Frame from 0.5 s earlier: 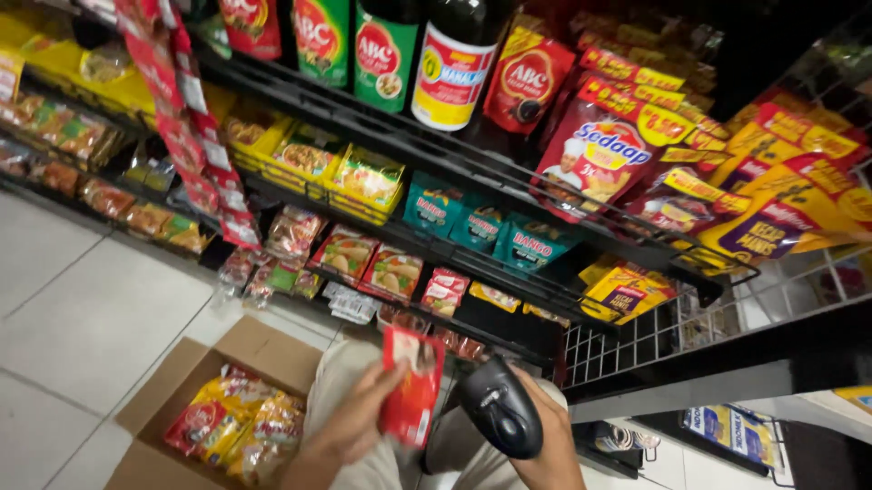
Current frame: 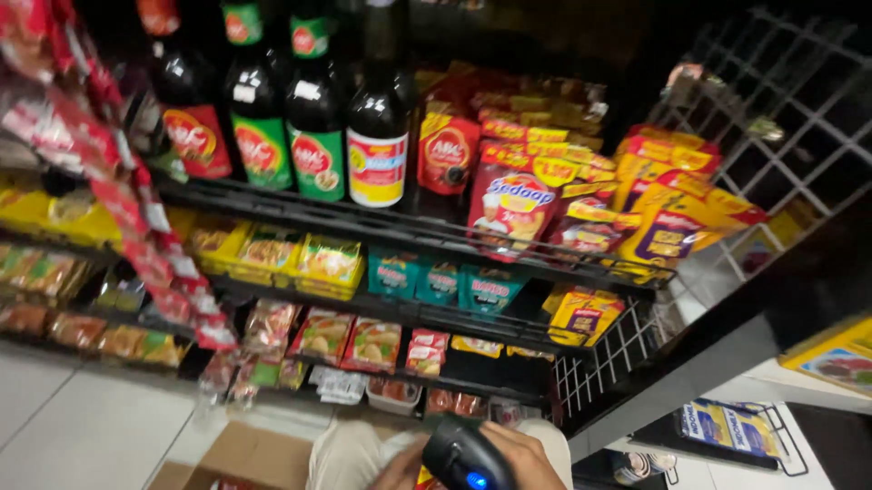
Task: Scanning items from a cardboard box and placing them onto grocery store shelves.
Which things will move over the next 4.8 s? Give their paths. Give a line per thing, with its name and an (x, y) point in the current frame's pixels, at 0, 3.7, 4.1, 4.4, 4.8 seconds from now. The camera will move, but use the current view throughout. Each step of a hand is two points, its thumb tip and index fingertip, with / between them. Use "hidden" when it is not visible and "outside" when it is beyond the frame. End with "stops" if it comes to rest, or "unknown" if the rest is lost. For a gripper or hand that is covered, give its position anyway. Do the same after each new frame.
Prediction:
black handheld barcode scanner: (466, 457) hidden (471, 418) (471, 428) (442, 447)
red ABC soy sauce pouch: (425, 479) (451, 128) (456, 162) stops
left hand: (425, 456)/(440, 437) (465, 173)/(452, 173) (374, 266)/(378, 252) outside/(287, 486) outside

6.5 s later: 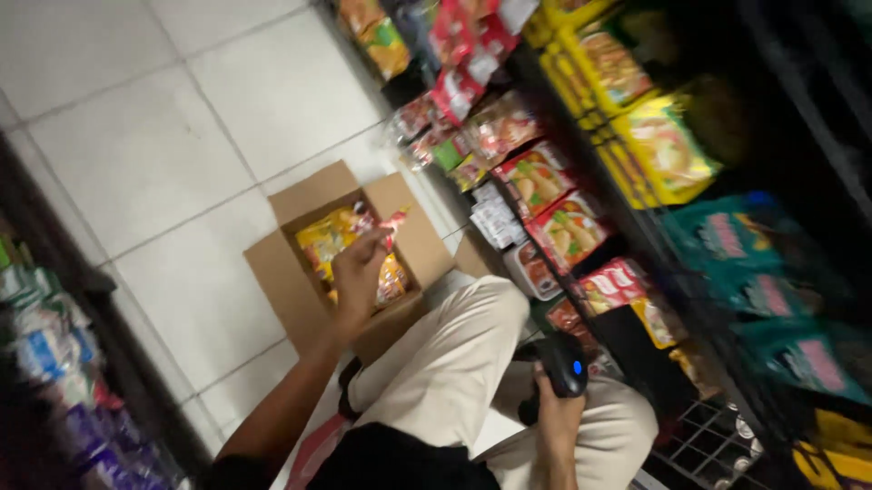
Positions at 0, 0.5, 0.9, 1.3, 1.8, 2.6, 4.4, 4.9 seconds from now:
black handheld barcode scanner: (563, 365) (661, 452) outside outside outside outside hidden hidden
red ABC soy sauce pouch: (390, 229) (696, 480) outside outside outside hidden outside outside
left hand: (383, 250)/(385, 235) (598, 354)/(617, 351) (678, 485)/(678, 403) outside/(698, 384) outside/(705, 411) outside outside outside
right hand: (539, 371)/(546, 368) (617, 437)/(641, 415) outside/(708, 487) outside outside outside unknown

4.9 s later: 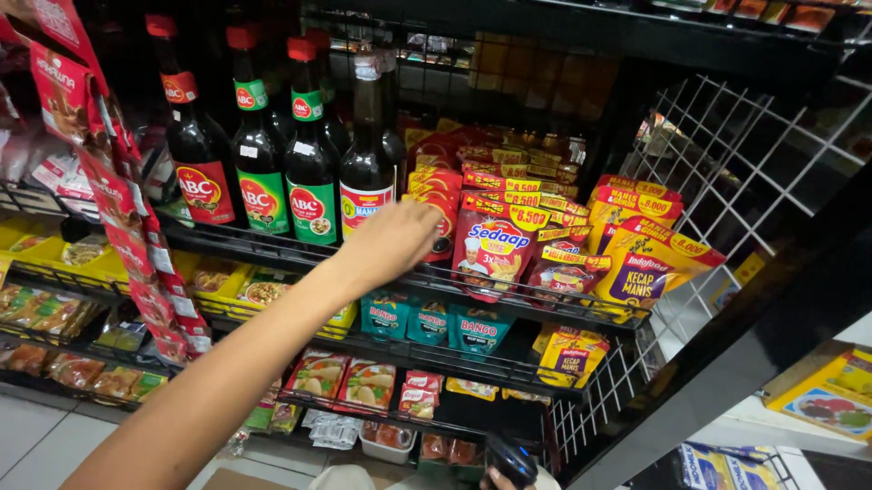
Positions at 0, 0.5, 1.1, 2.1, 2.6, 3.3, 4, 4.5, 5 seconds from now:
black handheld barcode scanner: hidden (509, 461) (510, 469) (465, 472) (440, 471) (434, 479) (426, 485) (397, 482) (464, 464)
red ABC soy sauce pouch: (435, 215) (428, 216) (441, 240) stops
red ABC soy sauce pouch: hidden hidden hidden hidden hidden outside outside outside (421, 463)
left hand: (438, 236)/(428, 227) (459, 269)/(433, 259) (432, 284)/(432, 253) outside outside outside outside outside outside/(357, 463)

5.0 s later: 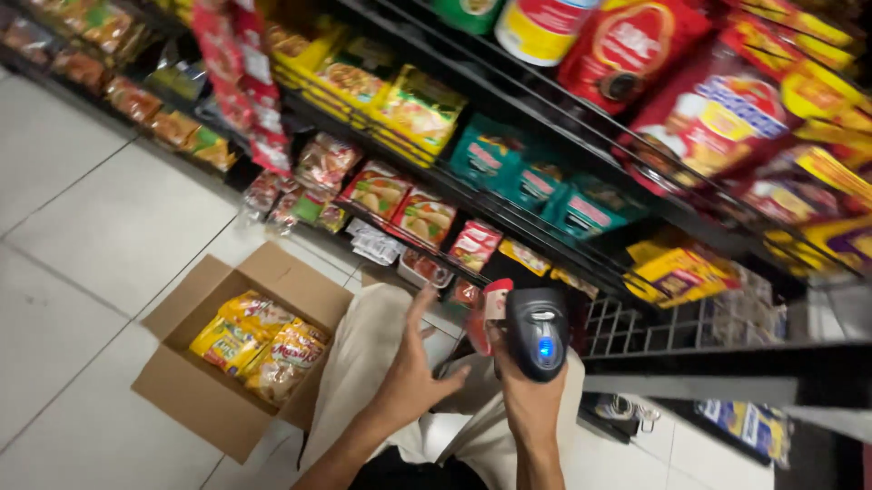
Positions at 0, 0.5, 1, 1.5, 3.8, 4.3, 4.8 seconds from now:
black handheld barcode scanner: (537, 331) (548, 384) (503, 418) (492, 446) hidden hidden hidden
red ABC soy sauce pouch: (490, 313) (455, 320) (434, 305) (394, 322) (696, 22) (662, 40) (679, 32)
left hand: (462, 362)/(429, 295) (432, 310)/(457, 313) (400, 285)/(445, 283) (417, 301)/(418, 322) outside outside (683, 9)/outside
right hand: (492, 336)/(502, 337) (542, 406)/(561, 361) (522, 443)/(524, 410) (511, 467)/(515, 433) unknown

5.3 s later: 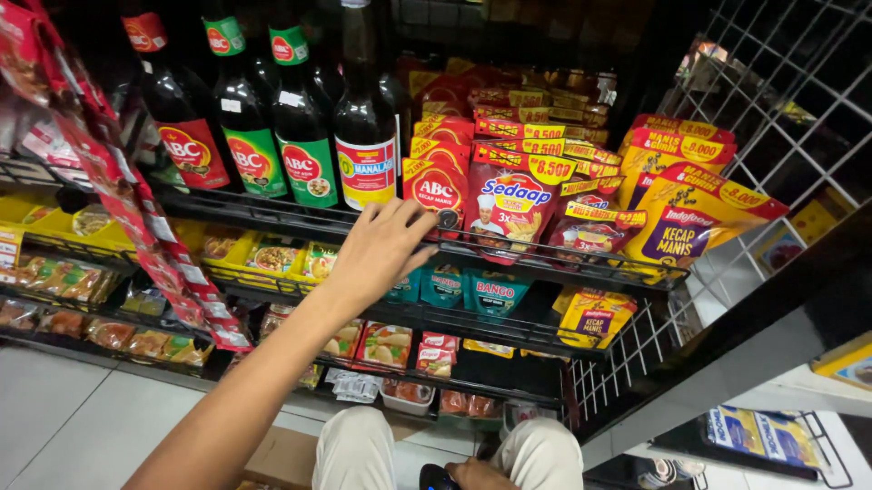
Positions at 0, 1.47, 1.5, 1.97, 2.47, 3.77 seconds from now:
black handheld barcode scanner: (436, 478) outside outside outside outside outside
right hand: (458, 479)/(447, 476) outside outside outside outside outside

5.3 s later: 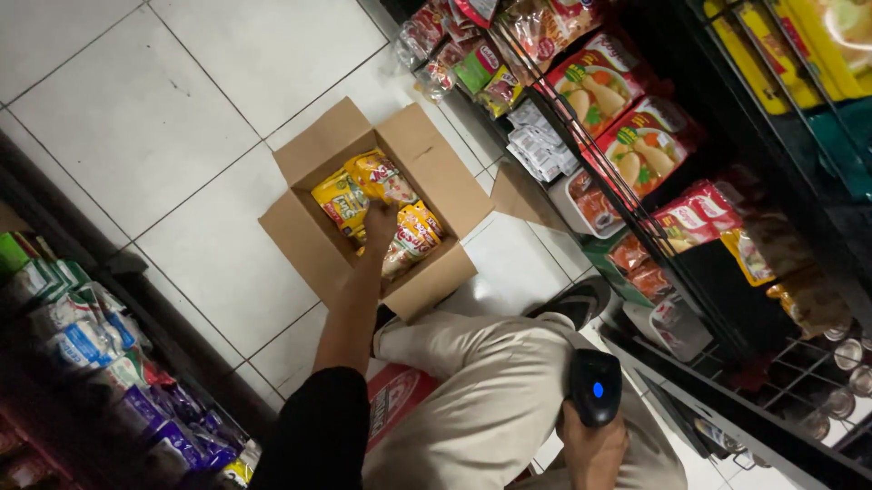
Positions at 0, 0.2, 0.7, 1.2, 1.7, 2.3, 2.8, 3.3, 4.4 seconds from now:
black handheld barcode scanner: (594, 385) (597, 385) (590, 375) (657, 419) outside outside (630, 482) (639, 474) outside
yellow Masako seasoning packet: (380, 177) (383, 175) (398, 200) (619, 383) outside (705, 433) (718, 442) (718, 448) (663, 457)
left hand: (394, 202)/(387, 205) (396, 199)/(389, 204) (389, 227)/(390, 221) (523, 357)/(540, 342) (635, 468)/(642, 409) (632, 367)/(640, 340) (635, 366)/(650, 337) (636, 373)/(652, 344) (582, 393)/(594, 398)
right hand: (566, 403)/(593, 401) (569, 401)/(588, 403) (565, 393)/(587, 382) (631, 428)/(638, 393) outside/(689, 484) outside/(659, 487) outside/(618, 481) (612, 489)/(616, 478) outside

